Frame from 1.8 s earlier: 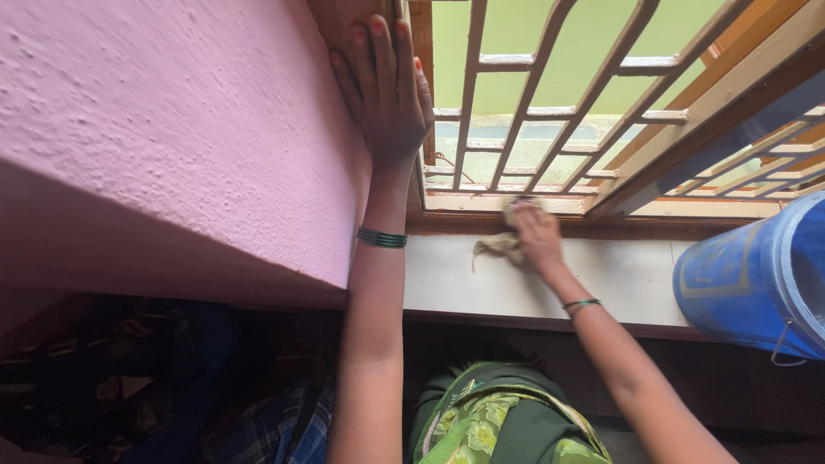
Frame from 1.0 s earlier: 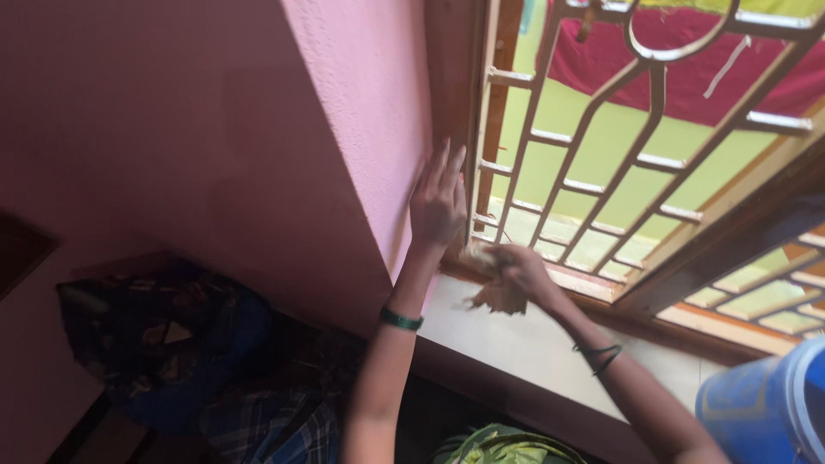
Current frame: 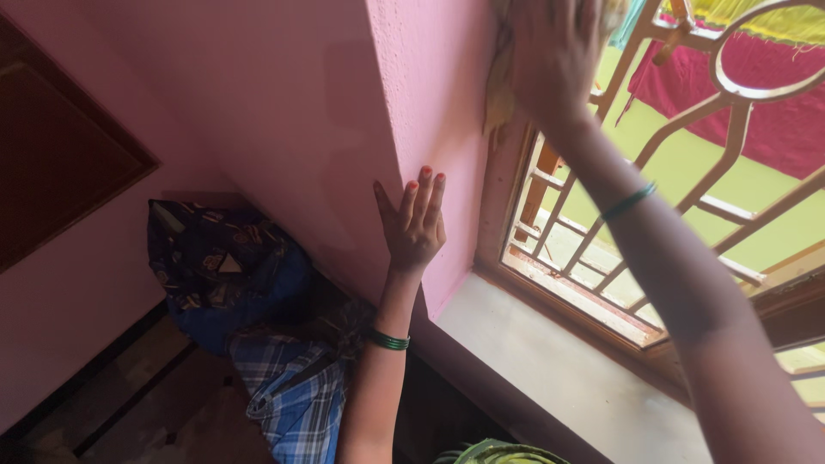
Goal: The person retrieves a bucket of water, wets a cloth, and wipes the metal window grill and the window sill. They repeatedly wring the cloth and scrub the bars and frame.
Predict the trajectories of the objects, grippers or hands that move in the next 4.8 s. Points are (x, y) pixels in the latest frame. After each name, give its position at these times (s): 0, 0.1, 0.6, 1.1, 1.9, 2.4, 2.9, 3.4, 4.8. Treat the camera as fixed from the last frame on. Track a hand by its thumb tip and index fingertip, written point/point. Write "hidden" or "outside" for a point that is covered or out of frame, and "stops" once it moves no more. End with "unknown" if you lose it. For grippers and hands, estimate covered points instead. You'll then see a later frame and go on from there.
beige cleaning cloth: (518, 52) (535, 71) (511, 182) (506, 235) (508, 266) (533, 289) (534, 272) (540, 282) (616, 334)
left hand: (434, 201)/(442, 175) (433, 203)/(441, 177) (432, 209)/(443, 186) (433, 205)/(442, 183) (429, 205)/(441, 183) (428, 204)/(438, 183) (430, 220)/(441, 203) (433, 217)/(443, 201) (414, 251)/(434, 237)
right hand: (532, 33)/outside (517, 87)/(515, 51) (493, 200)/(489, 171) (478, 260)/(482, 226) (492, 281)/(482, 267) (511, 298)/(507, 283) (523, 276)/(522, 256) (523, 298)/(533, 265) (607, 330)/(619, 312)

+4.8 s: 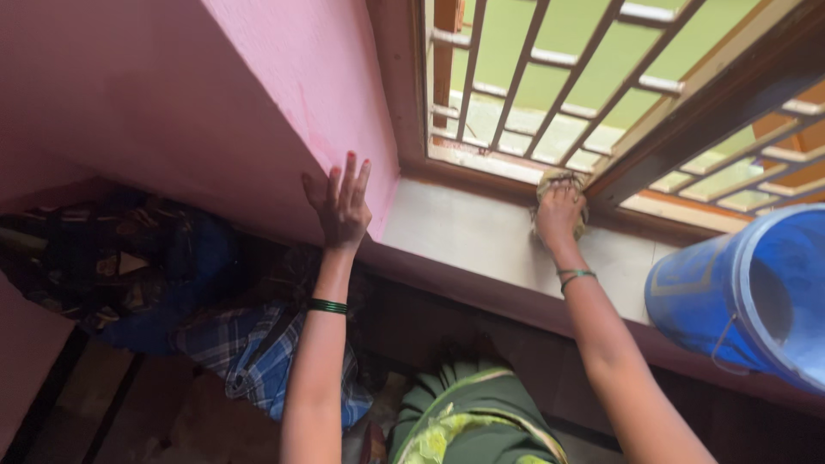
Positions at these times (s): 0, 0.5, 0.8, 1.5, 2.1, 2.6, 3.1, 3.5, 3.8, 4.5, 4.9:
beige cleaning cloth: (558, 200) (552, 203) (473, 198) (421, 103) (429, 162) (441, 170) (497, 191) (458, 164) (465, 167) (530, 207) (545, 195)
left hand: (350, 184)/(367, 161) (344, 160)/(319, 146) (344, 167)/(322, 151) (346, 169)/(330, 152) (347, 168)/(332, 148) (345, 167)/(327, 148) (340, 164)/(318, 149) stops
right hand: (550, 198)/(557, 178) (526, 200)/(554, 178) (480, 194)/(471, 176) (418, 129)/(409, 108) (413, 181)/(411, 173) (427, 192)/(419, 183) (484, 203)/(481, 193) (453, 179)/(458, 156) (462, 190)/(460, 166) (541, 205)/(547, 198) (530, 201)/(553, 176)

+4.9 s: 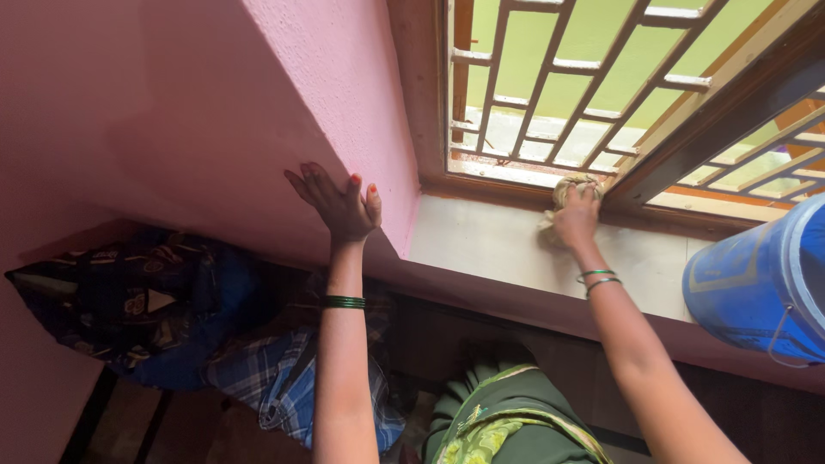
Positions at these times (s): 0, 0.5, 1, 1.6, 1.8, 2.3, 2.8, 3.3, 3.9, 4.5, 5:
beige cleaning cloth: (571, 201) (536, 197) (483, 196) (452, 200) (448, 167) (448, 166) (463, 180) (559, 203) (495, 187) (574, 210) (567, 203)
right hand: (556, 208)/(578, 182) (554, 189)/(550, 171) (483, 215)/(470, 197) (463, 203)/(456, 188) (465, 169)/(448, 153) (440, 188)/(431, 175) (448, 200)/(442, 192) (545, 216)/(543, 210) (487, 204)/(483, 189) (550, 231)/(566, 202) (581, 213)/(576, 189)

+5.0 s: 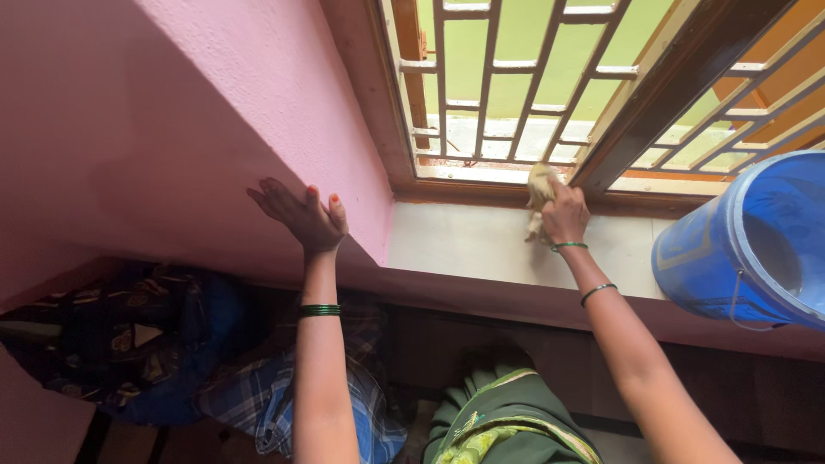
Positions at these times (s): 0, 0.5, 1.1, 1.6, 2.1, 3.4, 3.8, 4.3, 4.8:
beige cleaning cloth: (540, 196) (504, 217) (759, 38) (664, 79) (618, 159) (650, 130) (631, 116) (650, 190) (538, 201)
left hand: (336, 199)/(309, 188) (332, 198)/(303, 188) (327, 188)/(301, 176) (392, 169)/(352, 154) (515, 84)/(525, 40) (525, 11)/outside (528, 15)/outside stops
right hand: (554, 205)/(548, 182) (521, 225)/(505, 205) (743, 37)/outside (626, 91)/(654, 65) (611, 173)/(601, 164) (646, 134)/(676, 115) (613, 119)/(633, 102) (657, 174)/(682, 177) (559, 184)/(554, 187)

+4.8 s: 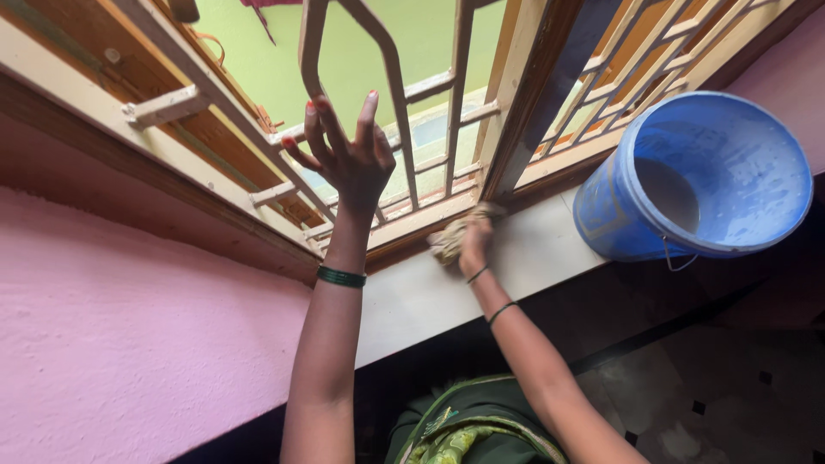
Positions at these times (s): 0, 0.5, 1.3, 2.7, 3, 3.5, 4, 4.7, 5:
beige cleaning cloth: (460, 236) (453, 201) (485, 231) (599, 43) outside outside outside outside outside
left hand: (372, 122)/(370, 94) (358, 124)/(356, 94) (360, 131)/(358, 108) (360, 132)/(360, 103) (460, 97)/(464, 69) outside outside outside outside
right hand: (472, 214)/(469, 216) (448, 219)/(456, 200) (489, 232)/(484, 218) (592, 79)/(612, 22) outside outside outside outside outside

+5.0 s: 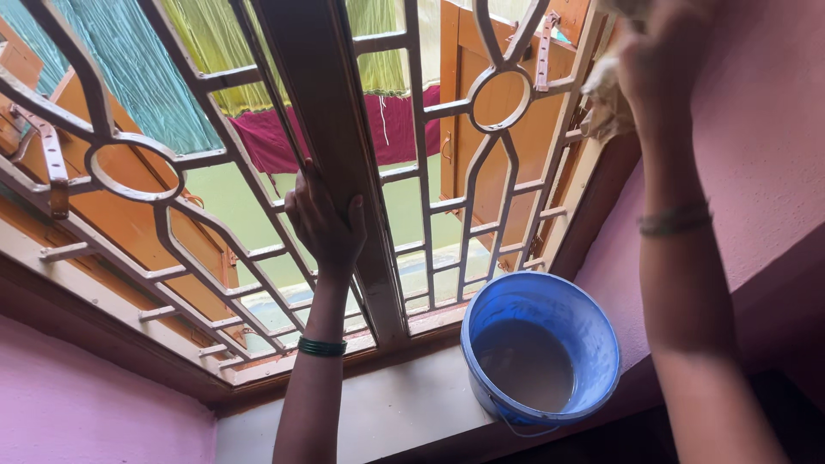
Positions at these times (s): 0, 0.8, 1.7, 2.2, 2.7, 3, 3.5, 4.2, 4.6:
beige cleaning cloth: (611, 71) (563, 182) (517, 201) (517, 210) (455, 201) (469, 177) (487, 144) (440, 176) (421, 160)
right hand: (631, 13)/outside (580, 172)/(572, 152) (506, 189)/(513, 175) (515, 200)/(515, 181) (463, 214)/(454, 196) (471, 197)/(463, 177) (498, 160)/(489, 121) (457, 153)/(433, 117) (416, 79)/(411, 81)

